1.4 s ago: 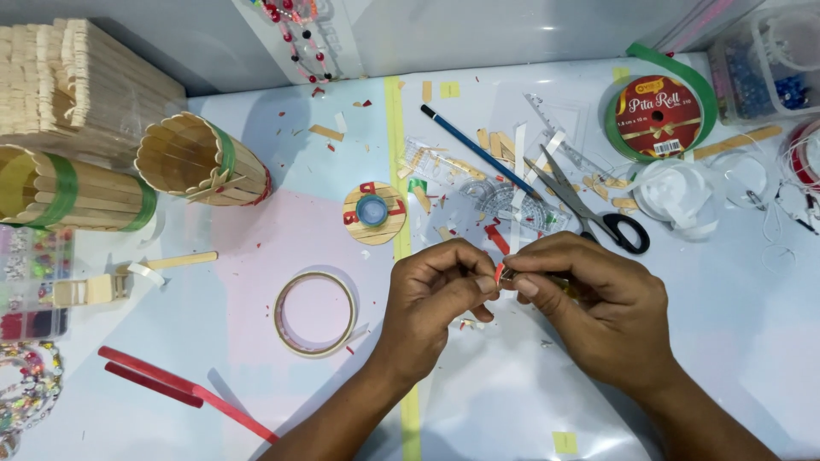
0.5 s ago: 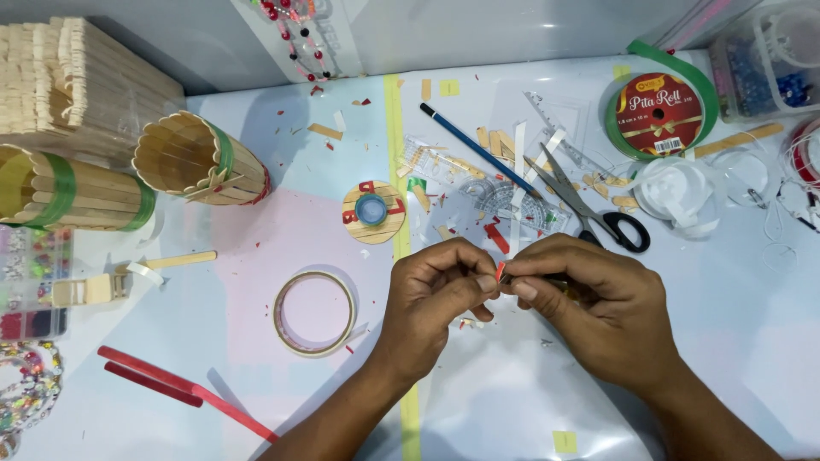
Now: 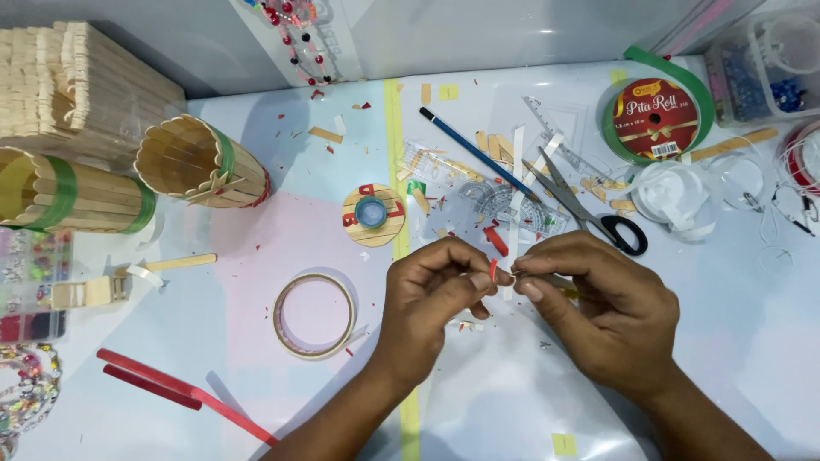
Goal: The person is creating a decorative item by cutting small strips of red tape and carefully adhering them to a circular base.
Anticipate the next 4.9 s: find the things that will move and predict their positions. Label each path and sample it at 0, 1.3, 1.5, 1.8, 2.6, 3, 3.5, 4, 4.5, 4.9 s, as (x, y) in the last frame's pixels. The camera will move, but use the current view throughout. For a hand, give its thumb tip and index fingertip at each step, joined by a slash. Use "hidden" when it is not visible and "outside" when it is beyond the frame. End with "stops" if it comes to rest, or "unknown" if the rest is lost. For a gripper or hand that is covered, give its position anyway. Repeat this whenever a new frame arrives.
thin red tape strip: (493, 270) (506, 275) (511, 273) (512, 264) (499, 271) (504, 275) (506, 272) (498, 259) (496, 265) (498, 270)
yellow utility knife: (559, 286) (570, 277) (568, 280) (570, 293) (572, 300) (562, 290) (561, 274) (556, 286) stops
left hand: (484, 279)/(492, 282) (482, 276)/(487, 286) (509, 280)/(502, 278) (493, 276)/(494, 284) (492, 282)/(495, 290) (495, 286)/(498, 293) (499, 282)/(501, 271) (493, 273)/(499, 256) (486, 276)/(497, 260) (489, 281)/(501, 267)
right hand: (524, 287)/(524, 264) (521, 269)/(520, 268) (519, 268)/(519, 270) (531, 253)/(527, 264) (539, 251)/(514, 254) (513, 268)/(506, 274) (518, 265)/(511, 269) (549, 265)/(523, 227) (520, 278)/(516, 257) (518, 279)/(519, 262)

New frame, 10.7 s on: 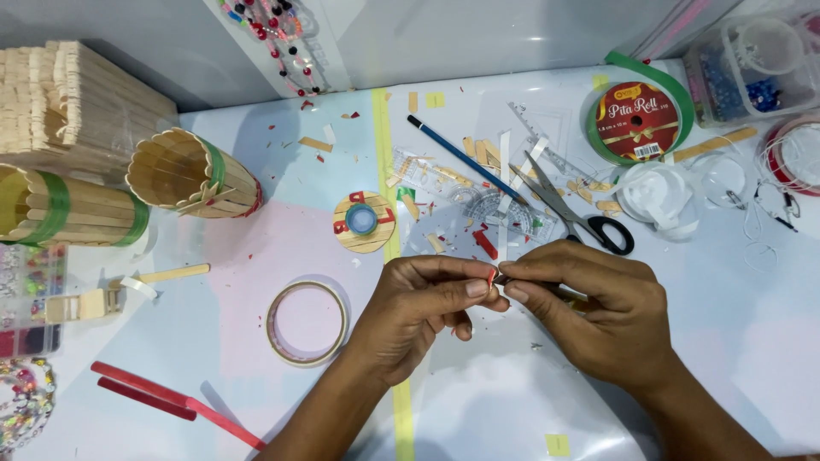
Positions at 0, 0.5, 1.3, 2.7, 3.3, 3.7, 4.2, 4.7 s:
thin red tape strip: (492, 277) (493, 278) (495, 272) (496, 273) (443, 245) (458, 255) (474, 273) (478, 257)
yellow utility knife: (556, 292) (561, 295) (573, 273) (573, 323) (579, 273) hidden hidden hidden
left hand: (483, 291)/(492, 275) (484, 292)/(493, 278) (485, 278)/(474, 242) (488, 280)/(488, 277) (429, 251)/(433, 257) (443, 259)/(447, 267) (463, 283)/(466, 281) (333, 213)/(337, 196)
right hand: (509, 289)/(507, 267) (509, 291)/(504, 267) (527, 267)/(517, 250) (510, 271)/(508, 278) (535, 262)/(523, 232) (513, 261)/(505, 246) (483, 273)/(478, 270) (494, 257)/(488, 257)

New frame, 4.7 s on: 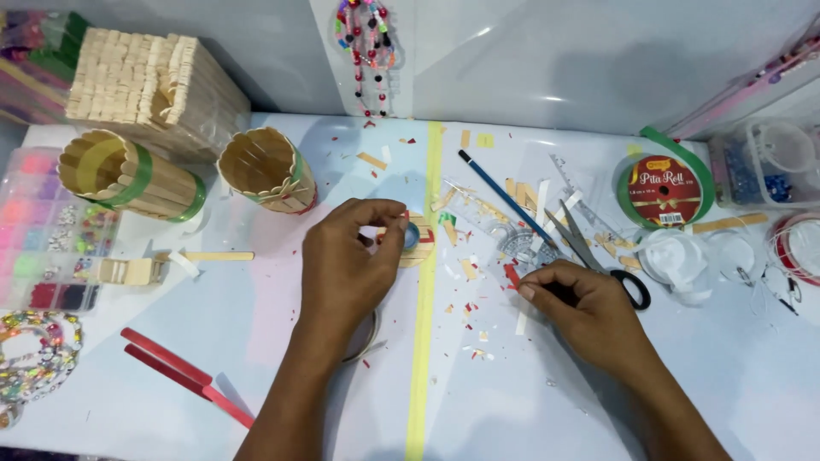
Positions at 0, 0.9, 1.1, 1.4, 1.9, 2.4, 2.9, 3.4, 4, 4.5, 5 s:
thin red tape strip: (511, 288) (440, 270) (424, 264) (421, 261) (421, 261) (417, 261) (417, 262) hidden hidden (420, 259) (420, 259)
left hand: (397, 225)/(404, 211) (386, 253)/(409, 217) (389, 256)/(415, 219) (390, 262)/(416, 219) (391, 260)/(410, 217) (393, 262)/(412, 221) (393, 260)/(410, 220) (400, 261)/(411, 217) (401, 253)/(411, 206) (396, 231)/(401, 195) (457, 266)/(468, 236)
right hand: (527, 290)/(521, 289) (455, 269)/(448, 268) (439, 266)/(434, 262) (435, 257)/(435, 254) (433, 265)/(431, 256) (430, 259)/(430, 256) (430, 262)/(428, 259) (429, 261)/(429, 257) (529, 258)/(527, 253) (515, 287)/(520, 282) (522, 290)/(522, 278)

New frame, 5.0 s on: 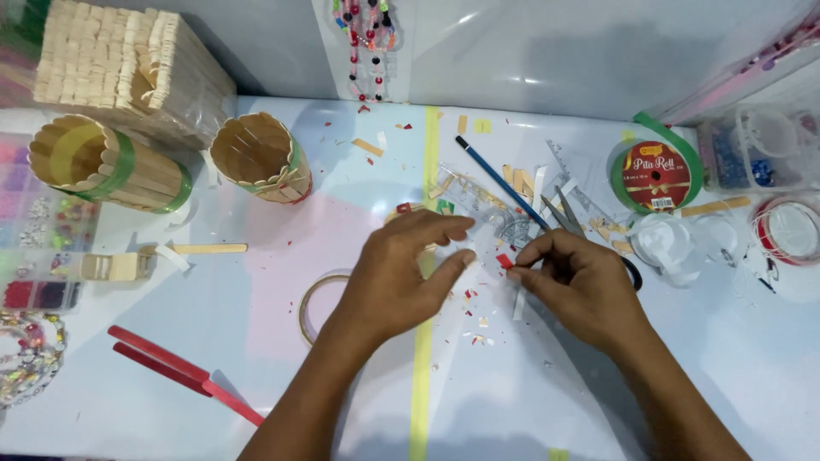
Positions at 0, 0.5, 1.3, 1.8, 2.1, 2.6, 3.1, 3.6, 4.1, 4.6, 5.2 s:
wider red tape piece: (505, 261) (510, 302) (534, 242) (534, 256) (547, 255) (539, 268) (532, 245) (546, 249) (584, 222) (506, 243) (446, 264)
blue pencil: (505, 186) (505, 186) (505, 186) (505, 186) (505, 186) (505, 186) (521, 191) (548, 170) stops
black-handled scissors: (573, 227) (573, 227) (573, 227) (573, 227) (573, 227) (573, 227) (604, 228) (586, 230) stops
left hand: (461, 255)/(473, 224) (511, 302)/(510, 304) (416, 194)/(418, 216) (396, 190)/(400, 206) (434, 218)/(427, 230) (429, 209)/(428, 221) (431, 204)/(430, 221) (427, 204)/(424, 220) (397, 205)/(404, 190) (399, 209)/(407, 197) (395, 217)/(408, 200)
right hand: (522, 276)/(522, 265) (510, 311)/(511, 307) (545, 251)/(546, 246) (544, 265)/(539, 259) (563, 265)/(548, 257) (551, 272)/(545, 273) (543, 251)/(541, 252) (558, 256)/(553, 253) (588, 232)/(591, 224) (507, 273)/(506, 256) (458, 292)/(453, 278)

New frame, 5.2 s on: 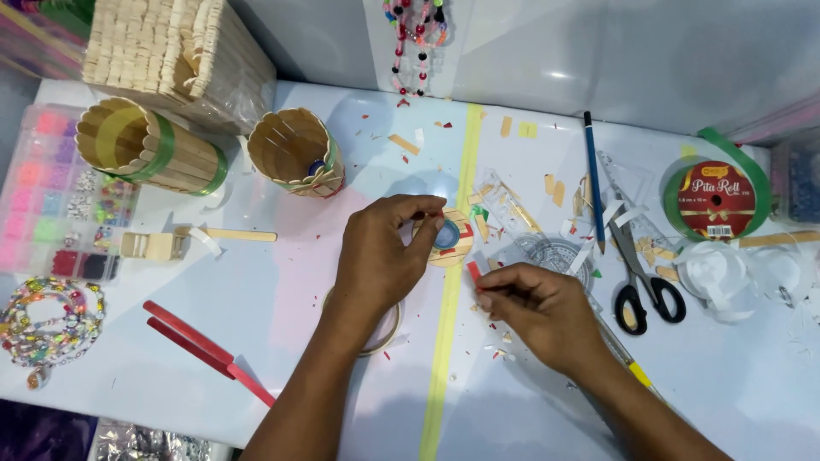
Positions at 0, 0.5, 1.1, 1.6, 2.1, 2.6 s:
wider red tape piece: (474, 273) (452, 268) (451, 265) (486, 261) (478, 234) (459, 212)
left hand: (427, 222)/(442, 206) (434, 233)/(444, 210) (435, 236)/(444, 210) (470, 266)/(494, 253) (477, 252)/(476, 231) (460, 229)/(459, 214)
right hand: (484, 303)/(480, 287) (467, 293)/(459, 280) (466, 292)/(459, 277) (500, 269)/(492, 257) (485, 267)/(484, 253) (524, 265)/(515, 253)

